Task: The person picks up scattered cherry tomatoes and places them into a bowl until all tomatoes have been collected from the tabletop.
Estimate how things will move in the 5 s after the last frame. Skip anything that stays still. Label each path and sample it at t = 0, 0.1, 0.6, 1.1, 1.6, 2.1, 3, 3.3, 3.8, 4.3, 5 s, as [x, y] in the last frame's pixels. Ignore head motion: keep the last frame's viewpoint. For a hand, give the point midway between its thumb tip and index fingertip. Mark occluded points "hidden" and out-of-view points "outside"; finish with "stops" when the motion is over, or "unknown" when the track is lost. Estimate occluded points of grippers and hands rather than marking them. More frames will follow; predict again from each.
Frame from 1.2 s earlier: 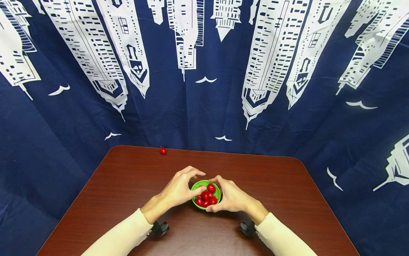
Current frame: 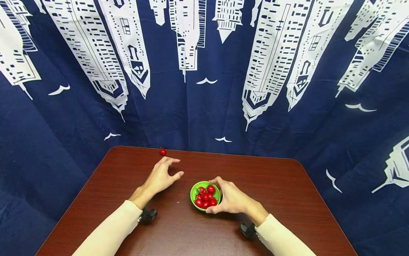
red cherry tomato: [163, 152] [163, 152] [163, 152] [163, 152] [163, 153] [163, 154] [164, 160] [164, 160] [164, 161] [167, 159] [170, 158]
left hand: [186, 166] [184, 165] [176, 160] [172, 155] [173, 155] [173, 156] [171, 161] [172, 162] [171, 162] [174, 158] [178, 159]

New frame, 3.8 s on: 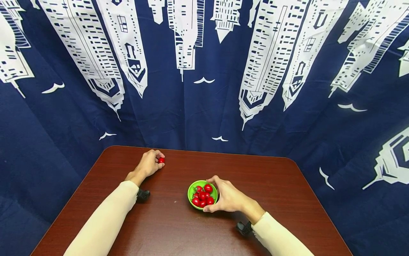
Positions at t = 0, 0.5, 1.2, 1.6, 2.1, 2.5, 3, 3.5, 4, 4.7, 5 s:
red cherry tomato: [161, 161] [164, 158] [168, 157] [171, 158] [175, 158] [178, 161] [182, 167] [186, 176] [190, 184] [193, 187] [194, 192]
left hand: [168, 161] [171, 157] [175, 159] [177, 159] [182, 159] [185, 163] [190, 169] [194, 178] [198, 186] [201, 189] [203, 188]

